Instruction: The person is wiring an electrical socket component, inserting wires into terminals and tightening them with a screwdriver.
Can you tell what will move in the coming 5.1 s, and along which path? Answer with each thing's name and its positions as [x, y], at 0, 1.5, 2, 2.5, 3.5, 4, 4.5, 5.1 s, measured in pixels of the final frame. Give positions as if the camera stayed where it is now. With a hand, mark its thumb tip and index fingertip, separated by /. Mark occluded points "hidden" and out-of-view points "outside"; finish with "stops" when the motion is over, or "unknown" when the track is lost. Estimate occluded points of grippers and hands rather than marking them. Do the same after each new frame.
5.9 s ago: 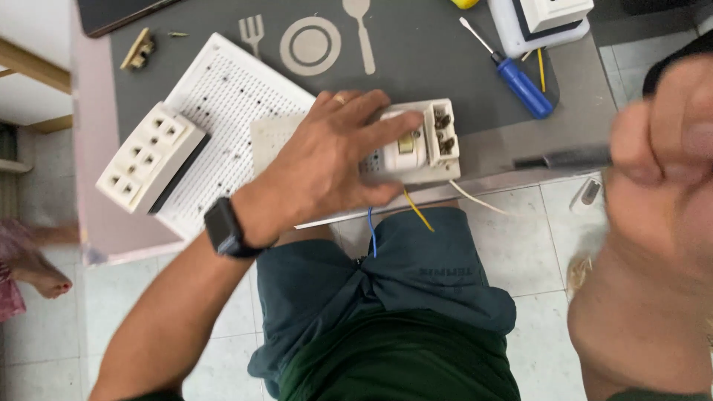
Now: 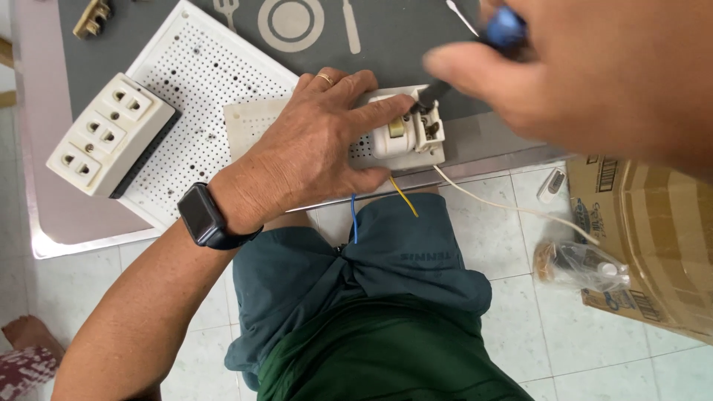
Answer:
narrow perforated board with switch and socket: [340, 145] [375, 165] [411, 155] [422, 166] [407, 172] [395, 166] [401, 164] [409, 161]
blue-handled screwdriver: [461, 18] [461, 18] [461, 18] [461, 18] [461, 18] [501, 35] [448, 118] [449, 119]
left hand: [388, 176]/[409, 102] [401, 95]/[371, 80] [372, 103]/[372, 66] unknown
right hand: [518, 50]/[498, 58] [413, 213]/[380, 185] [476, 190]/[438, 166] [482, 188]/[443, 161] [462, 209]/[441, 164] [509, 65]/[519, 80] [483, 184]/[476, 171] [475, 179]/[477, 170]

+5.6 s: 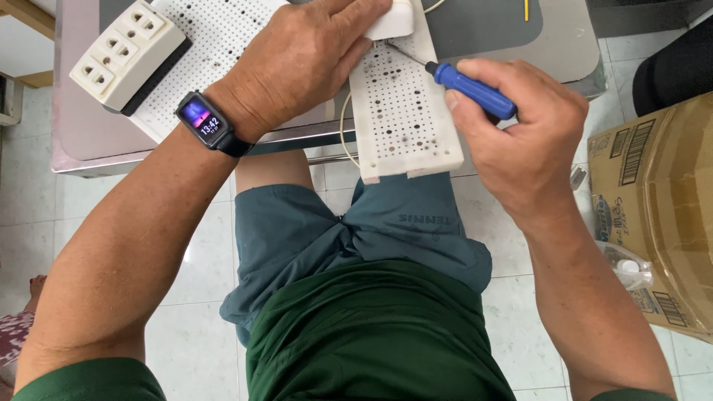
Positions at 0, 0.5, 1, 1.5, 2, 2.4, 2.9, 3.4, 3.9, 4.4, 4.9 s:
blue-handled screwdriver: [457, 82] [468, 87] [453, 88] [456, 91] [459, 95] [458, 99] [461, 97] [468, 83] [479, 62] [473, 53] [471, 61]
left hand: [368, 40]/outside [369, 41]/outside [368, 45]/outside [372, 49]/[388, 1] [372, 50]/[389, 5] [373, 47]/[387, 10] [374, 45]/[382, 18] unknown
right hand: [452, 84]/[459, 67] [464, 93]/[474, 76] [448, 95]/[462, 75] [452, 97]/[464, 80] [455, 98]/[464, 85] [455, 100]/[464, 90] [456, 98]/[466, 87] [464, 88]/[471, 71] [483, 64]/[477, 54] [480, 48]/[479, 60] [480, 56]/[474, 58]

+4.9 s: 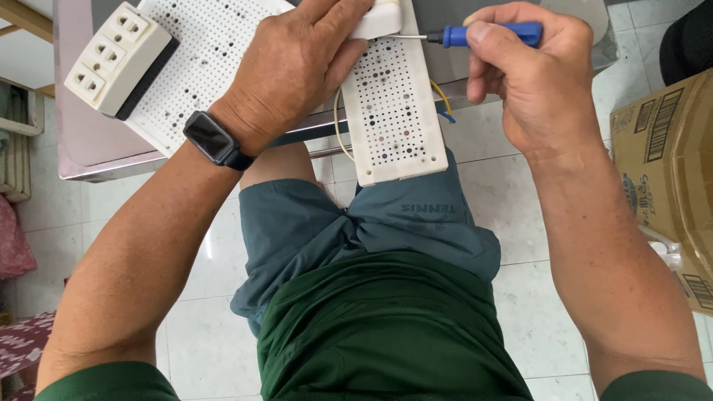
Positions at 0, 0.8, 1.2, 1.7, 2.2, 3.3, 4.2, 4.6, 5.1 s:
blue-handled screwdriver: [461, 37] [462, 43] [466, 39] [462, 44] [459, 48] [451, 57] [449, 56] [449, 62] [450, 55]
left hand: [363, 40]/outside [364, 40]/outside [364, 32]/outside [365, 30]/outside [361, 25]/outside [355, 27]/outside [355, 27]/outside [356, 25]/outside [352, 21]/outside
right hand: [471, 30]/[466, 33] [472, 41]/[463, 43] [475, 38]/[466, 37] [464, 48]/[464, 32] [459, 56]/[461, 34] [447, 68]/[453, 41] [444, 64]/[454, 41] [447, 68]/[454, 49] [445, 61]/[457, 41]

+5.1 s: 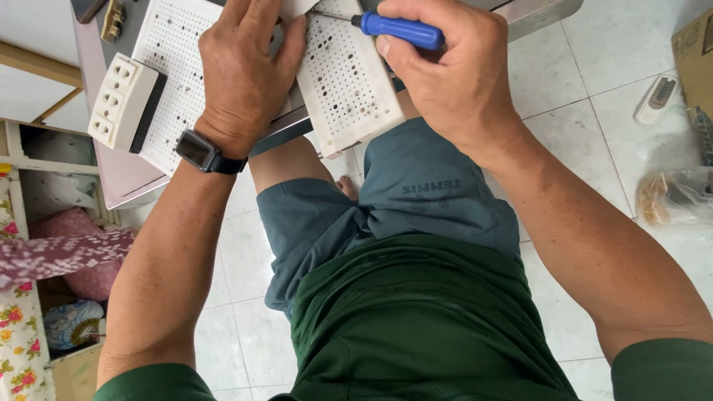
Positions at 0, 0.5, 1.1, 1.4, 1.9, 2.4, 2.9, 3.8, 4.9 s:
narrow perforated board with switch and socket: [338, 60] [319, 51] [306, 54] [301, 57] [297, 48] [303, 30] [319, 25] [298, 17] [281, 13]
blue-handled screwdriver: [381, 26] [387, 14] [377, 1] [381, 3] outside outside outside outside hidden
left hand: [296, 15]/outside [286, 13]/outside [277, 10]/outside [274, 12]/outside [275, 7]/outside outside [306, 1]/outside [291, 10]/outside outside
right hand: [379, 32]/[383, 9] [393, 27]/outside [381, 12]/outside [385, 8]/outside outside outside outside outside unknown

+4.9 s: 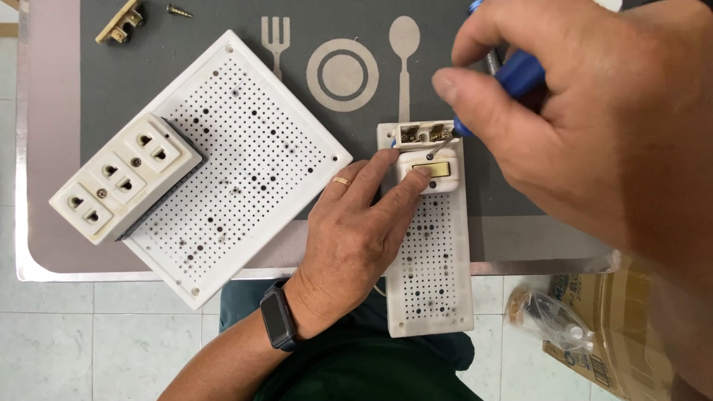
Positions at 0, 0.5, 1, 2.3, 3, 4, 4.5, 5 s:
narrow perforated board with switch and socket: [426, 226] [425, 228] [431, 235] [431, 220] [415, 234] [442, 261] [445, 259] [437, 244]
blue-handled screwdriver: hidden hidden [483, 84] [534, 312] [435, 326] [482, 315] stops
left hand: [414, 192]/[421, 170] [416, 191]/[422, 169] [418, 199]/[429, 176] [419, 174]/[444, 156] [398, 178]/[396, 172] unknown

